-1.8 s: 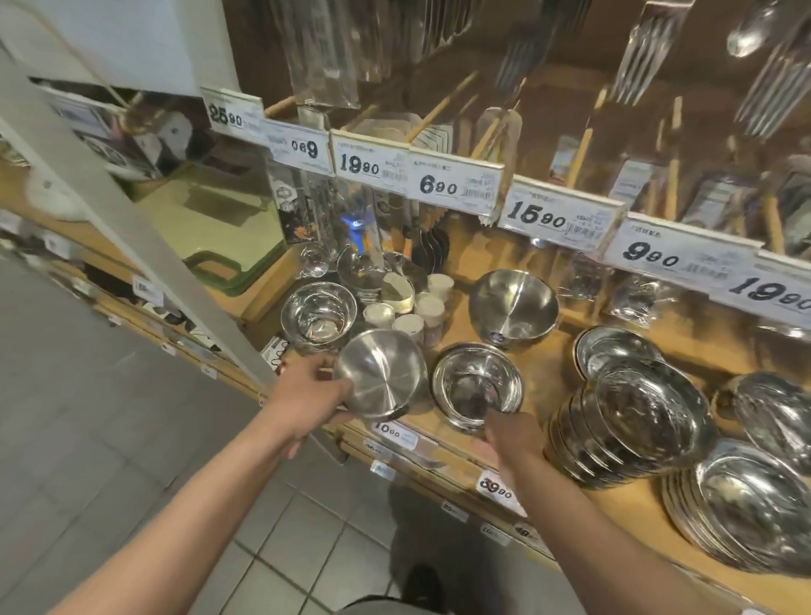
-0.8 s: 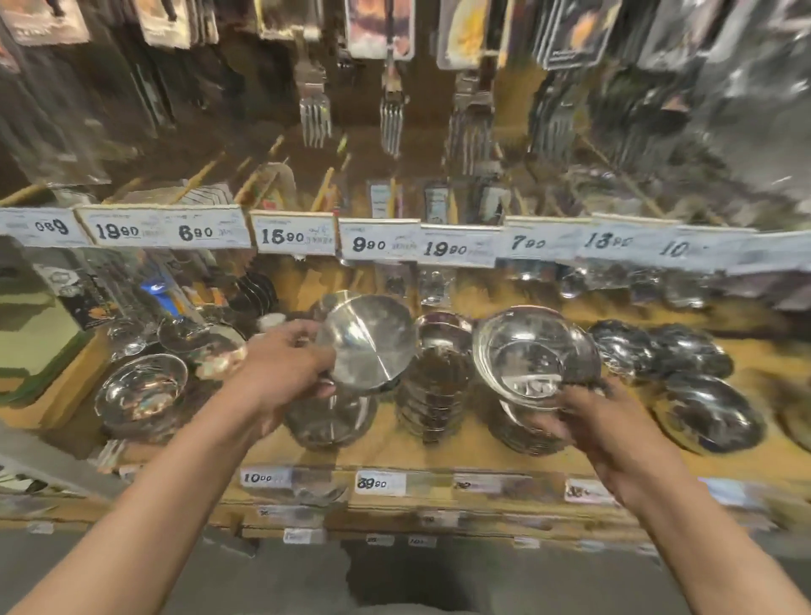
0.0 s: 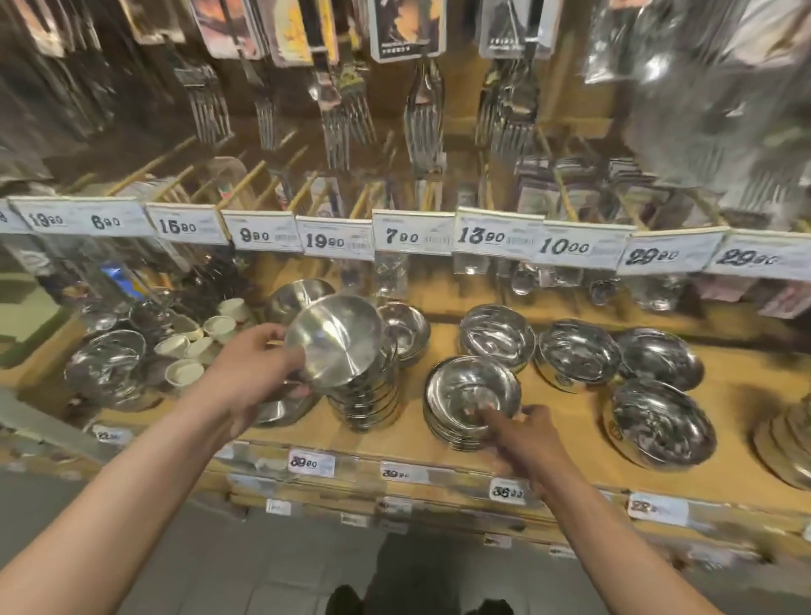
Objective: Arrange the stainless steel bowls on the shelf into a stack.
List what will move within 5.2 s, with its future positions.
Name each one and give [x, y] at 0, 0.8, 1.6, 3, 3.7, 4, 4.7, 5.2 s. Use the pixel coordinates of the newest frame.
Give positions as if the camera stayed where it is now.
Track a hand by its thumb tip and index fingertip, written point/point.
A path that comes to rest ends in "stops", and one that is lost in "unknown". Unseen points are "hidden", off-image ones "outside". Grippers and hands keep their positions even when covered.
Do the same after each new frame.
brushed steel bowl: [336, 340] [358, 363] [401, 367] outside outside outside outside outside
left hand: [303, 367]/[309, 348] [333, 388]/[331, 365] [370, 380]/[376, 364] outside outside outside outside [647, 405]/[650, 403]
right hand: [478, 403]/[514, 410] [510, 402]/[513, 390] [507, 402]/[525, 404] outside outside outside outside outside/[797, 510]

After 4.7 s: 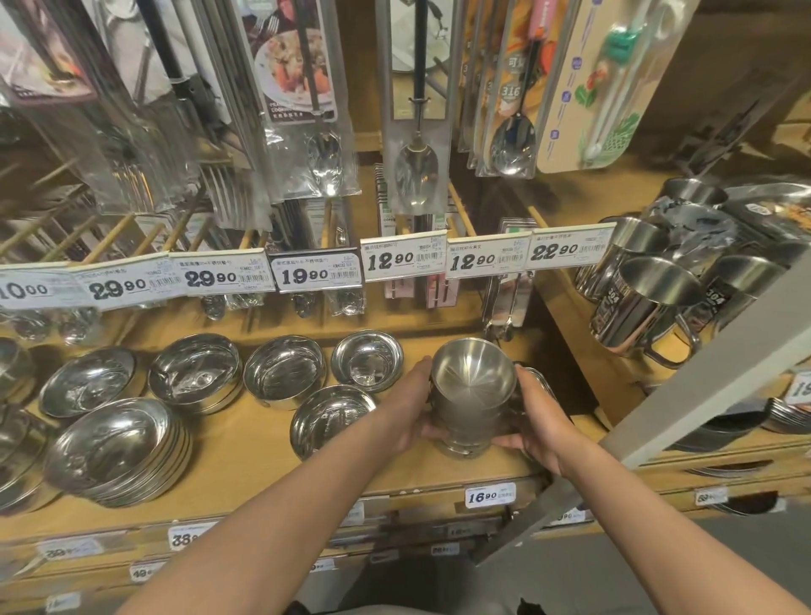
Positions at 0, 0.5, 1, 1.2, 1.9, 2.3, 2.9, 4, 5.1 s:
shiny straight-sided steel bowl: [331, 422] [331, 422] [346, 435] [335, 444] [334, 461] stops
shiny straight-sided steel bowl: [285, 370] [285, 370] [285, 370] [285, 370] [286, 370] [287, 372] [298, 417] [320, 422] [316, 415]
left hand: [435, 357]/[453, 369] [299, 417]/[306, 414] [320, 455]/[306, 437] [304, 469]/[294, 448] [258, 386]/[265, 398] [267, 389]/[253, 387] [257, 426]/[250, 433] [279, 424]/[275, 432] [268, 419]/[266, 435]
right hand: [511, 363]/[485, 370] [449, 486]/[446, 485] [369, 452]/[374, 430] [360, 451]/[369, 434] [328, 372]/[335, 371] [339, 380]/[343, 376] [317, 428]/[326, 405] [352, 420]/[351, 432] [348, 434]/[349, 433]

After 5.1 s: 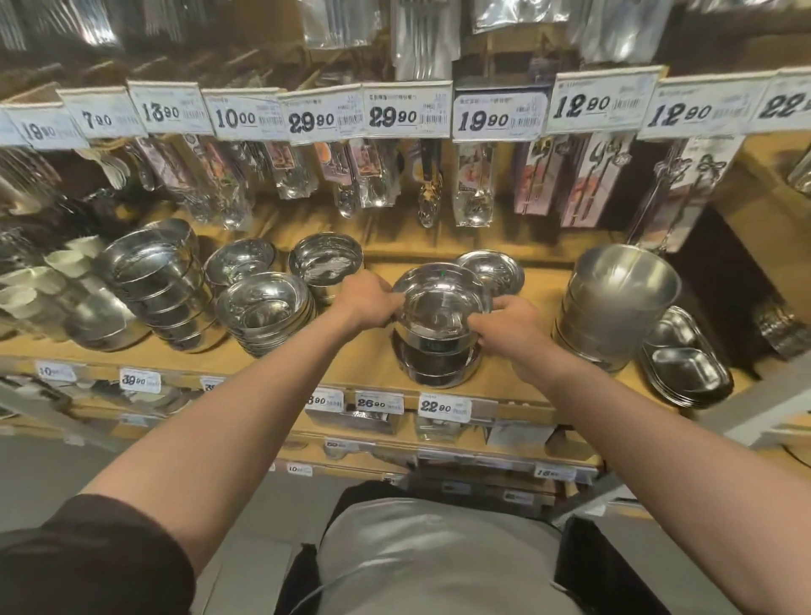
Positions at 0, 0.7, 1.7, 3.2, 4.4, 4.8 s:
shiny straight-sided steel bowl: [440, 307] [436, 320] [437, 321] [456, 326] [472, 329] [472, 329]
left hand: [398, 299]/[394, 315] [399, 295]/[389, 303] [397, 294]/[385, 300] [418, 316]/[417, 320] [217, 300]/[223, 307] [232, 299]/[250, 294]
right hand: [473, 326]/[472, 326] [446, 340]/[472, 346] [453, 344]/[469, 352] [482, 335]/[497, 323] [279, 298]/[290, 299] [295, 312]/[298, 301]

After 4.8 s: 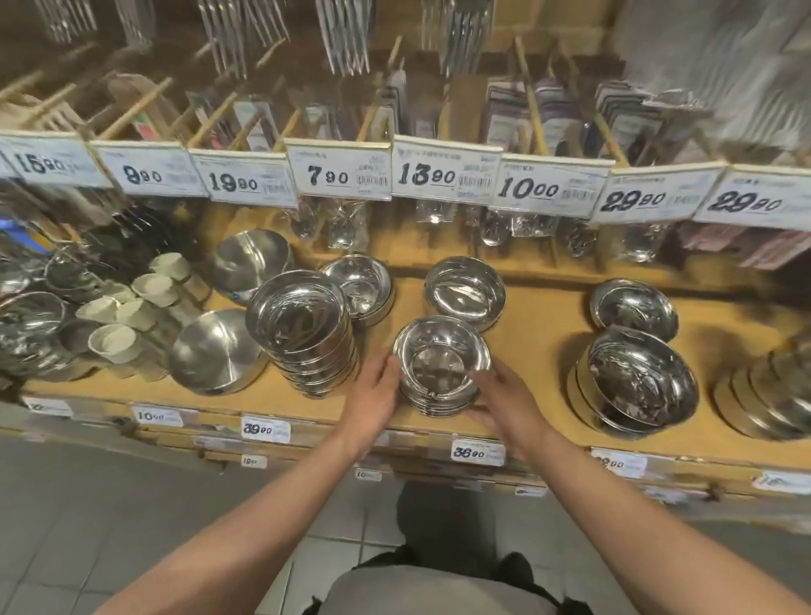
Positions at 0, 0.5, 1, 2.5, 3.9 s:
wide-rimmed shiny steel bowl: [441, 356] [474, 356] [473, 352] [475, 365] [475, 365]
stack of wide-rimmed steel bowls: [440, 374] [473, 376] [470, 374] [471, 381] [471, 381]
wide-rimmed shiny steel bowl: [355, 287] [355, 287] [355, 287] [355, 287] [375, 275]
left hand: [397, 354]/[404, 341] [439, 358]/[451, 336] [431, 356]/[442, 336] [410, 310]/[406, 289] [189, 276]/[191, 257]
right hand: [465, 367]/[463, 352] [513, 360]/[506, 343] [515, 365]/[504, 344] [472, 284]/[463, 275] [406, 272]/[407, 282]

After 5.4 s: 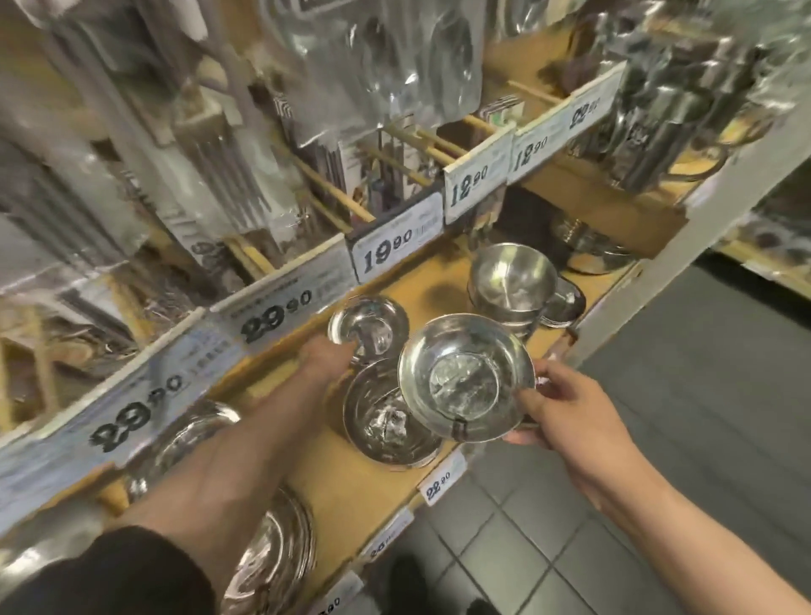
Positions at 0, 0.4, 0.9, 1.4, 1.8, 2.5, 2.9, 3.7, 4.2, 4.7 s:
stack of wide-rimmed steel bowls: [270, 558] [270, 558] [270, 558] [270, 558] [270, 558] [270, 558] [270, 558] [270, 558] [284, 537] [299, 514]
wide-rimmed shiny steel bowl: [466, 378] [465, 371] [435, 416] [401, 513] [375, 519] [320, 524] [228, 554] [233, 549] [259, 520] [279, 511]
small rimmed steel bowl: [369, 330] [347, 340] [259, 431] [200, 552] [234, 560] [224, 573] hidden hidden hidden hidden
left hand: [354, 341]/[339, 355] [326, 360]/[331, 366] [234, 456]/[250, 446] [181, 608]/[182, 580] outside/[195, 609] [224, 602]/[184, 610] outside [186, 603]/[167, 569] [219, 570]/[217, 535] outside/[197, 608]
right hand: [515, 394]/[498, 370] [510, 392]/[496, 368] [482, 418]/[467, 397] [455, 494]/[439, 480] [429, 496]/[415, 480] [382, 504]/[366, 498] [289, 517]/[285, 493] [268, 510]/[275, 457] [302, 488]/[301, 479] [327, 512]/[334, 482]

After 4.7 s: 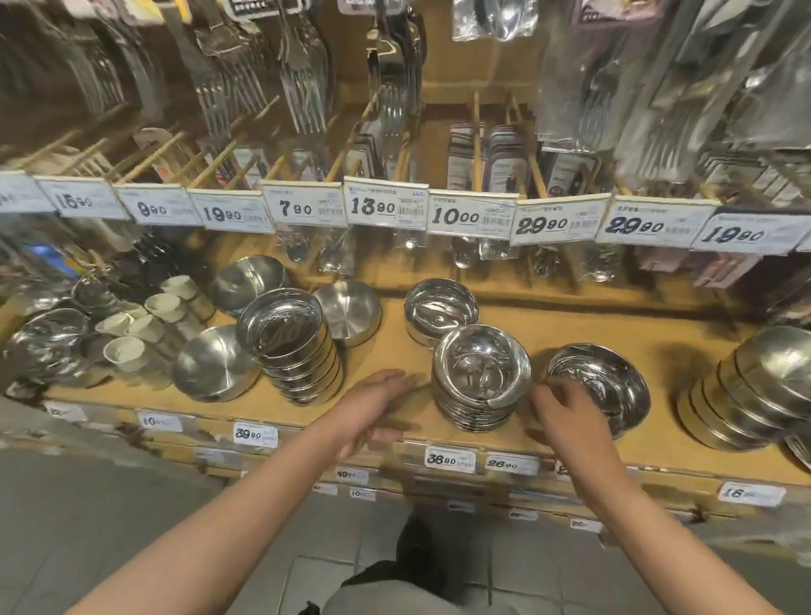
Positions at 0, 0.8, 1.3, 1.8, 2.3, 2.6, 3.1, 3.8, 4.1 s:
tall stack of shiny steel bowls: [290, 344] [290, 344] [301, 344] [326, 350] [335, 346] stops
shiny straight-sided steel bowl: [441, 311] [441, 311] [441, 311] [441, 311] [441, 311] [440, 308] [456, 308] [551, 295] [576, 301]
left hand: [419, 380]/[410, 374] [241, 356]/[259, 353] [270, 346]/[288, 354] [293, 361]/[309, 368] [258, 301]/[268, 305] [259, 356]/[268, 354] [324, 410]/[334, 410] [421, 325]/[423, 324] [436, 314]/[440, 316]
right hand: [528, 378]/[530, 376] [357, 353]/[356, 356] [345, 350]/[328, 349] [392, 361]/[375, 361] [457, 290]/[462, 298] [458, 310]/[470, 307] [483, 315]/[486, 315] [583, 312]/[585, 315] [606, 325]/[600, 309]

